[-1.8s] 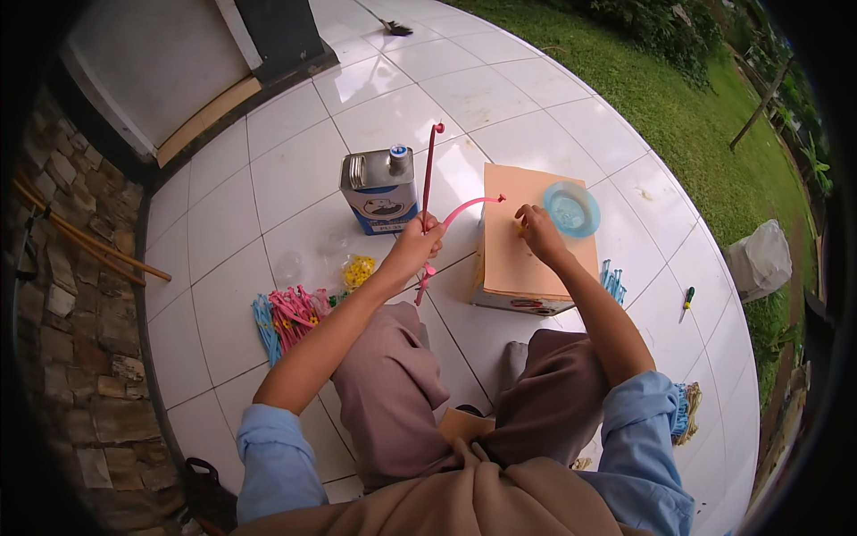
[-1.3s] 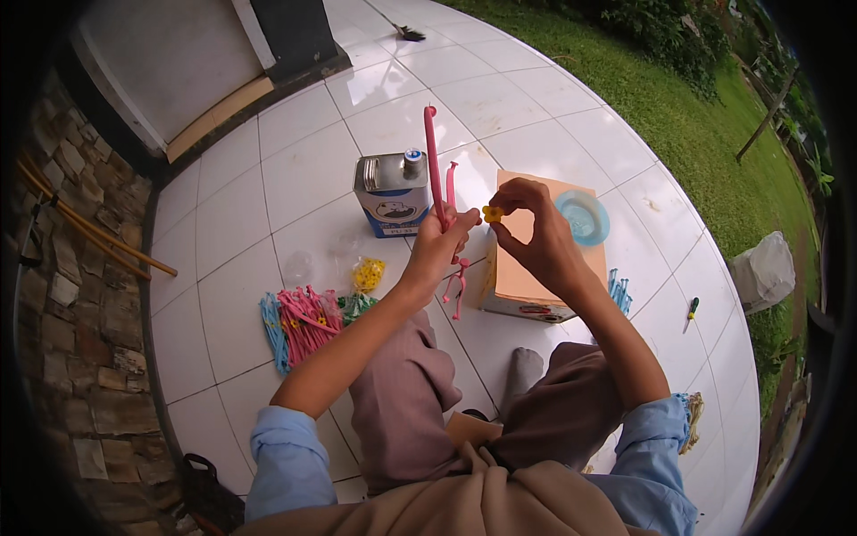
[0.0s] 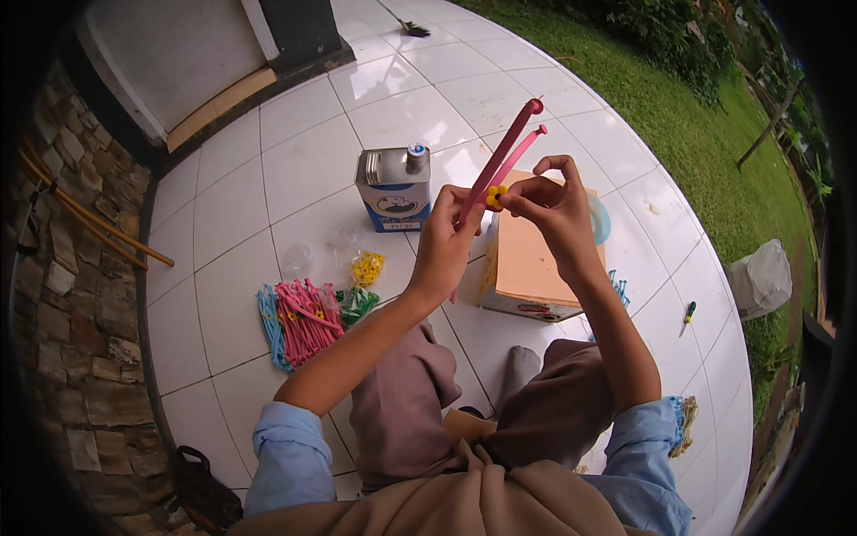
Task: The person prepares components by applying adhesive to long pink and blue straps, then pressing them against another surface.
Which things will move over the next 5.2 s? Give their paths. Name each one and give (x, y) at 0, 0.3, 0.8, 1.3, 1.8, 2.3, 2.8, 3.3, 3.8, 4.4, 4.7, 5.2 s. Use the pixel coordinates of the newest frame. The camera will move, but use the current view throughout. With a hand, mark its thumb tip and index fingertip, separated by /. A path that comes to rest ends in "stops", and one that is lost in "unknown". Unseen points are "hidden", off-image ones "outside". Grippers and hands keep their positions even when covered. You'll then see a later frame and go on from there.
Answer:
pink sandal straps: (469, 212) (473, 215) (467, 218) (458, 216) (456, 213) (461, 211) (457, 223) (449, 224) (415, 217) (297, 235) (294, 307) (326, 325)
small yellow plastic flower: (495, 198) (502, 201) (496, 208) (483, 215) (482, 215) (480, 214) (497, 228) (469, 220) (443, 213) (303, 239) (294, 319) (330, 336)
left hand: (483, 203)/(479, 199) (488, 207)/(481, 207) (488, 212)/(484, 209) (475, 215)/(477, 214) (476, 213)/(480, 213) (476, 207)/(473, 211) (473, 208)/(464, 229) (458, 206)/(454, 212) (420, 196)/(417, 222) (281, 229)/(262, 219) (281, 290)/(272, 284) (317, 338)/(289, 323)
right hand: (506, 196)/(536, 173) (503, 199)/(538, 172) (503, 203)/(538, 172) (493, 212)/(509, 171) (507, 213)/(511, 174) (503, 204)/(510, 176) (509, 212)/(520, 183) (476, 230)/(486, 194) (453, 210)/(451, 185) (379, 243)/(374, 241) (298, 333)/(293, 301) (331, 341)/(345, 313)

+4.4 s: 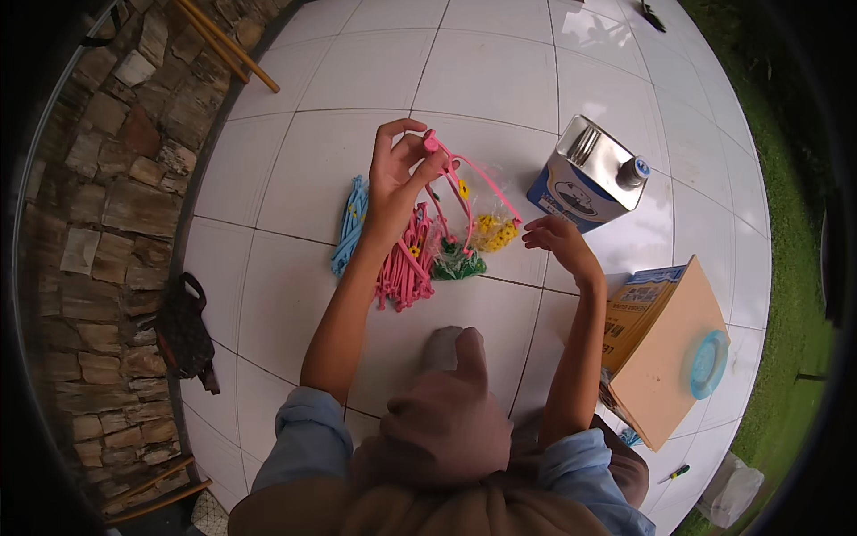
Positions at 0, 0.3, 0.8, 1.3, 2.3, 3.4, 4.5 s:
pink sandal straps: (455, 174) (390, 232) (409, 257) hidden hidden hidden hidden
small yellow plastic flower: (463, 189) (383, 247) (406, 272) hidden hidden hidden hidden
left hand: (441, 157)/(420, 125) (386, 207)/(379, 193) (393, 268)/(370, 234) (397, 248)/(368, 221) (682, 351)/(679, 357) (639, 411)/(656, 398) (612, 408)/(658, 411)
right hand: (531, 229)/(525, 219) (378, 268)/(392, 224) (404, 278)/(437, 259) (429, 290)/(438, 256) (676, 366)/(681, 366) (654, 435)/(674, 407) (640, 447)/(658, 434)

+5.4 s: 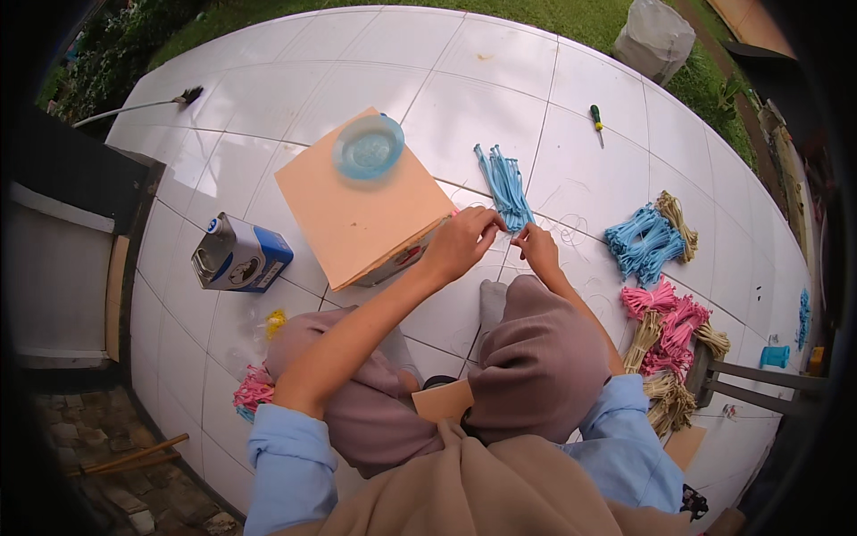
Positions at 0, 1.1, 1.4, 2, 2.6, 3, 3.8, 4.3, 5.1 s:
blue sandal straps: hidden (511, 199) (530, 200) (521, 136) (443, 233) (387, 224) (405, 251) (406, 220) (394, 201)
left hand: (490, 230)/(492, 222) (503, 225)/(498, 198) (517, 204)/(525, 177) (502, 129)/(506, 129) (425, 210)/(417, 198) (370, 194)/(373, 191) (315, 167)/(347, 185) (332, 146)/(360, 118) (357, 185)/(335, 159)
right hand: (514, 239)/(523, 241) (528, 217)/(532, 213) (545, 201)/(551, 199) (560, 86)/(608, 20) (427, 176)/(424, 148) (377, 203)/(403, 194) (507, 116)/(517, 176) (398, 198)/(409, 190) (411, 192)/(402, 229)

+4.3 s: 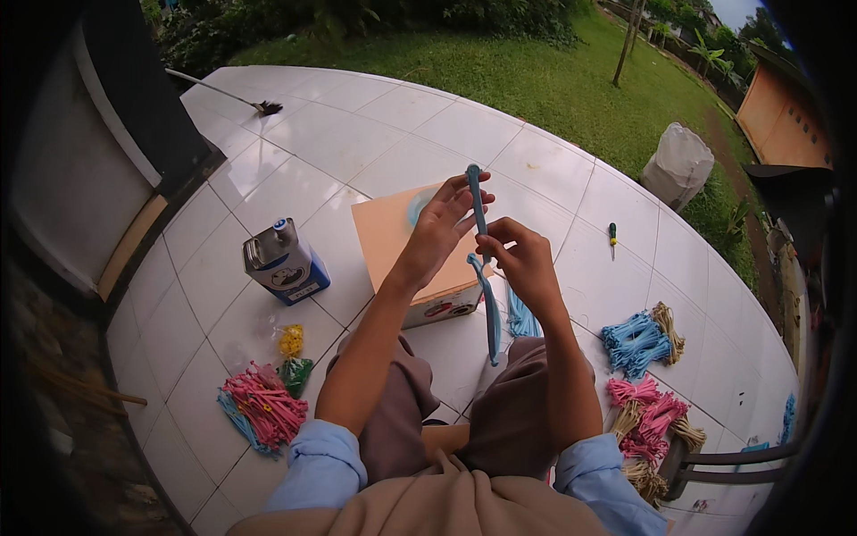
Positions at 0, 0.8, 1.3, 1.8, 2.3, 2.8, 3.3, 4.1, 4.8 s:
blue sandal straps: (482, 255) (472, 245) (443, 249) (463, 232) (486, 245) (486, 259) (502, 250) (481, 269) (465, 231)
left hand: (460, 191)/(476, 182) (447, 228)/(436, 205) (422, 199)/(411, 212) (423, 211)/(411, 224) (487, 248)/(492, 260) (471, 234)/(481, 237) (440, 201)/(454, 220) (430, 269)/(435, 269) (416, 219)/(425, 229)
right hand: (479, 241)/(483, 240) (491, 237)/(472, 265) (468, 289)/(448, 277) (474, 253)/(475, 245) (515, 220)/(524, 199) (487, 246)/(469, 233) (511, 212)/(504, 230) (484, 248)/(484, 263) (455, 209)/(458, 215)

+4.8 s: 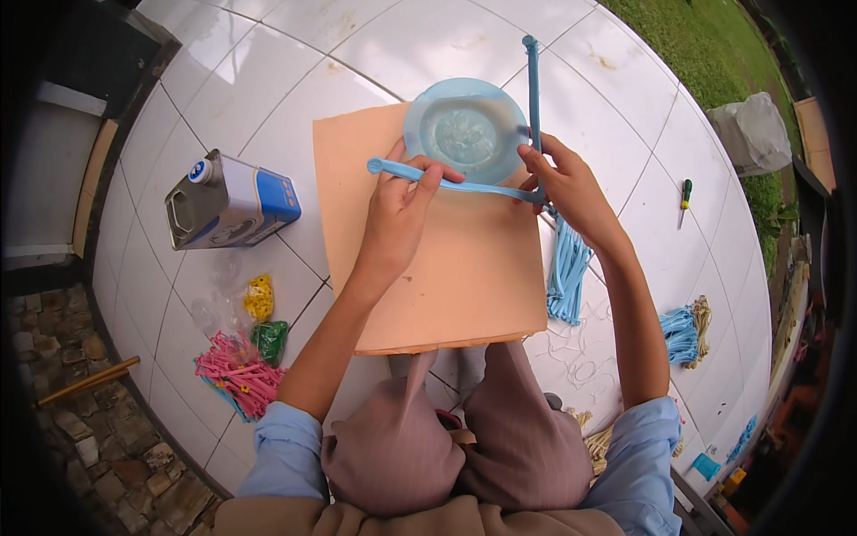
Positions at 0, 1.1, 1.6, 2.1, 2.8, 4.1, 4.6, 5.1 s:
blue sandal straps: (533, 196) (539, 216) (536, 213) (534, 211) (506, 215) (527, 214) stops
left hand: (439, 164)/(455, 179) (431, 240)/(478, 219) (434, 240)/(478, 220) (434, 240)/(478, 222) (449, 244)/(480, 222) (447, 239)/(481, 222) stops
right hand: (519, 145)/(517, 146) (545, 175)/(541, 186) (534, 187)/(537, 185) (530, 186)/(542, 148) (486, 197)/(481, 144) (535, 237)/(515, 218) (547, 231)/(515, 223) (542, 192)/(564, 175)

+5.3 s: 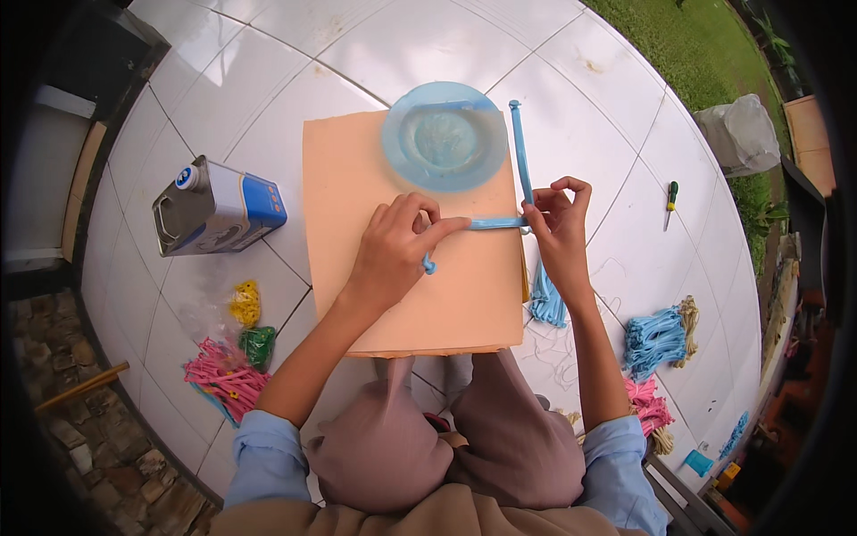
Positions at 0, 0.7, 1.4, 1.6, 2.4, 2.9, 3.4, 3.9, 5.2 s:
blue sandal straps: (522, 222) (204, 495) (333, 308) stops
blue and silver metal can: (217, 208) (217, 208) (217, 208) (217, 208) (238, 254) (244, 263) (233, 278) (233, 278) (96, 304)
small round can cap: (185, 177) (185, 177) (185, 177) (185, 177) (224, 205) (252, 224) (264, 202) (343, 157) (223, 318)
left hand: (432, 237)/(462, 224) (101, 261)/(103, 212) (247, 228)/(240, 214) (202, 221)/(181, 210) (230, 245)/(207, 228) (263, 239)/(240, 218) (260, 239)/(239, 217) (260, 240)/(239, 218) (61, 241)/(44, 244)
right hand: (531, 204)/(555, 187) (355, 193)/outside (322, 203)/(321, 192) (241, 233)/(203, 181) (287, 253)/(215, 224) (273, 224)/(252, 207) (294, 214)/(258, 172) (350, 170)/(319, 123) (126, 328)/(89, 125)

